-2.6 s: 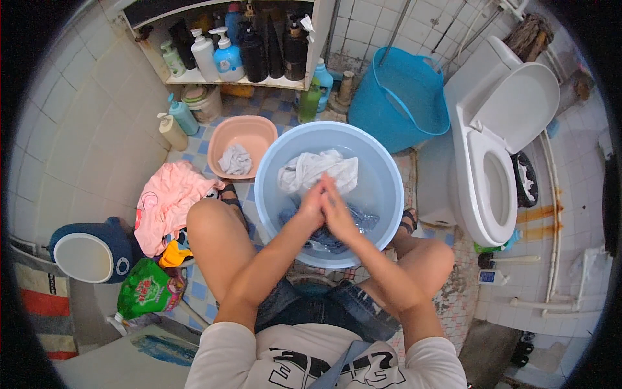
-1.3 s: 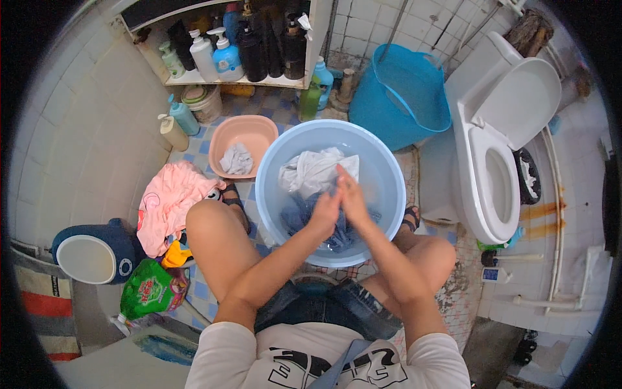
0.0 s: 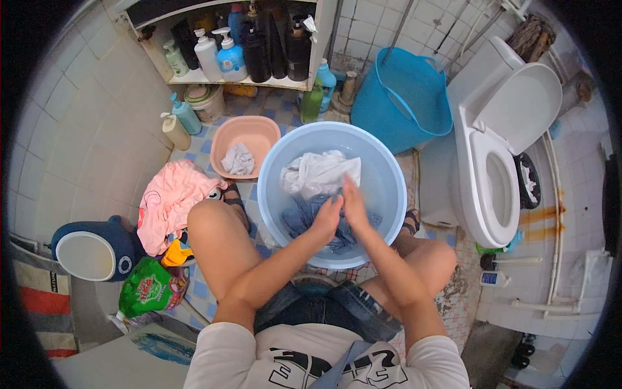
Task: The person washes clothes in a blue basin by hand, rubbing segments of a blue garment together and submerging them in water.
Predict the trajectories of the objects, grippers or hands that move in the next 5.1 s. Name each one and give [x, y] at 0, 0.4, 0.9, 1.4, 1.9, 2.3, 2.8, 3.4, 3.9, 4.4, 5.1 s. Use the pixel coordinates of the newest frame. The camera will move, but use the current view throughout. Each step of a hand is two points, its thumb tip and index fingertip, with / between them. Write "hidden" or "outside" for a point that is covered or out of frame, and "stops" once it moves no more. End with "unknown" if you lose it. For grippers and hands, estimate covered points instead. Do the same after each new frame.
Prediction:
blue garment: [328, 220] [330, 220] [331, 219] [332, 216] [333, 211] [330, 219] [331, 210] [337, 205] [332, 222] stops
left hand: [339, 193]/[345, 192] [336, 194]/[342, 192] [336, 193]/[343, 194] [336, 194]/[344, 195] [330, 185]/[327, 174] [322, 189]/[320, 181] [330, 193]/[328, 191] [330, 170]/[336, 170] [339, 190]/[337, 189] [326, 187]/[331, 188] [324, 191]/[330, 192]
right hand: [346, 186]/[346, 176] [350, 180]/[346, 171] [345, 183]/[347, 172] [359, 174]/[352, 170] [357, 176]/[360, 167] [351, 191]/[348, 177] [360, 190]/[360, 184] [360, 171]/[360, 168] [342, 184]/[344, 175] [331, 196]/[335, 184] [328, 196]/[331, 185]

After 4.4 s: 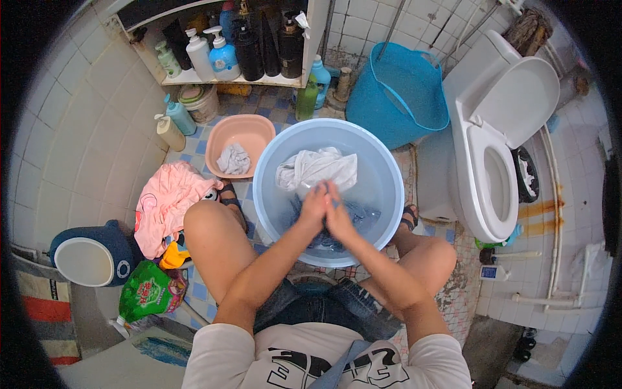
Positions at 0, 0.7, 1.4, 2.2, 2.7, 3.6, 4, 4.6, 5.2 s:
blue garment: [328, 221] [327, 220] [325, 222] [340, 213] [339, 202] [327, 220] [326, 219] [332, 217] [335, 214]
left hand: [325, 185]/[329, 186] [323, 188]/[329, 190] [323, 186]/[325, 181] [336, 193]/[336, 183] [332, 185]/[333, 177] [323, 175]/[329, 173] [319, 176]/[323, 170] [329, 180]/[334, 173] [342, 196]/[341, 191]
right hand: [330, 194]/[333, 182] [327, 194]/[330, 183] [324, 195]/[327, 186] [360, 170]/[358, 176] [387, 157]/[371, 163] [329, 199]/[330, 180] [328, 197]/[330, 180] [341, 182]/[337, 171] [358, 171]/[351, 166]

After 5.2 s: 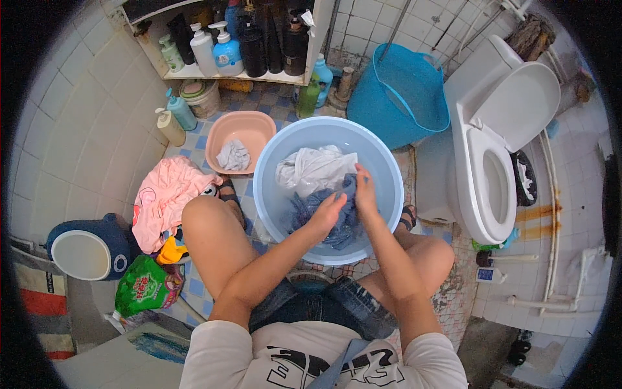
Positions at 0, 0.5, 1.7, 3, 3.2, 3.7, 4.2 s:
blue garment: [334, 213] [334, 215] [326, 218] [347, 199] [345, 205] [343, 210] [337, 205]
left hand: [342, 194]/[341, 190] [340, 191]/[343, 186] [319, 181]/[330, 180] [328, 179]/[331, 172] [338, 190]/[336, 175] [322, 189]/[318, 183] [324, 181]/[324, 180]
right hand: [358, 170]/[352, 165] [354, 176]/[351, 171] [330, 191]/[326, 177] [381, 171]/[370, 165] [379, 175]/[375, 169] [385, 185]/[380, 181] [368, 186]/[364, 179]

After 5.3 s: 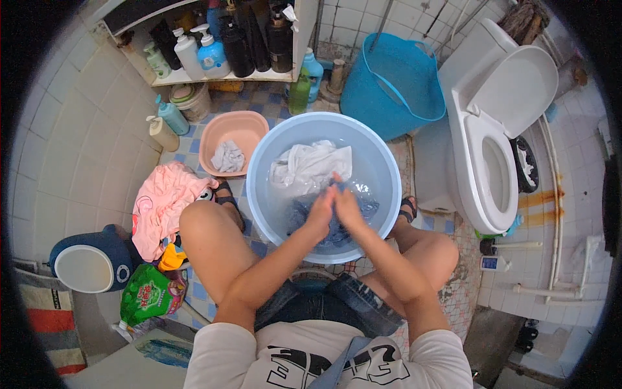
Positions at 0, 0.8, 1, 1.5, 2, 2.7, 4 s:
blue garment: [333, 216] [333, 214] [326, 213] [332, 213] [332, 214] [339, 200] [325, 212]
left hand: [326, 187]/[335, 186] [330, 188]/[339, 188] [309, 174]/[320, 175] [306, 172]/[317, 174] [310, 177]/[320, 178] [312, 175]/[320, 178] [306, 172]/[316, 171]
right hand: [333, 188]/[335, 176] [343, 176]/[345, 169] [318, 195]/[321, 179] [314, 206]/[317, 185] [318, 206]/[321, 186] [372, 164]/[365, 168] [320, 199]/[322, 200]

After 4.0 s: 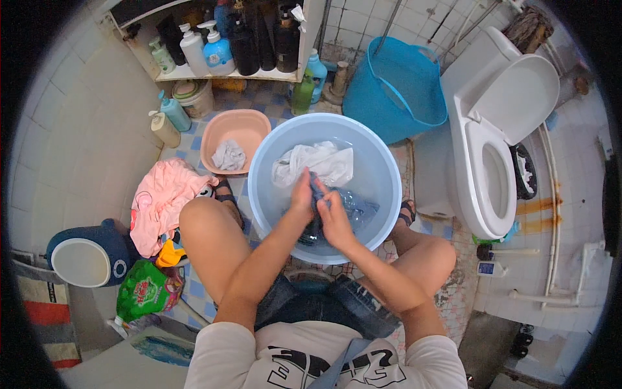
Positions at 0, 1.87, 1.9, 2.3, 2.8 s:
blue garment: [328, 213] [344, 203] [342, 202] [336, 216] [330, 217]
left hand: [310, 172]/[320, 172] [341, 183]/[342, 178] [335, 180]/[336, 174] [336, 188]/[339, 185] [330, 180]/[334, 176]
right hand: [323, 200]/[325, 201] [363, 182]/[363, 172] [354, 183]/[356, 171] [346, 176]/[348, 165] [332, 189]/[336, 173]

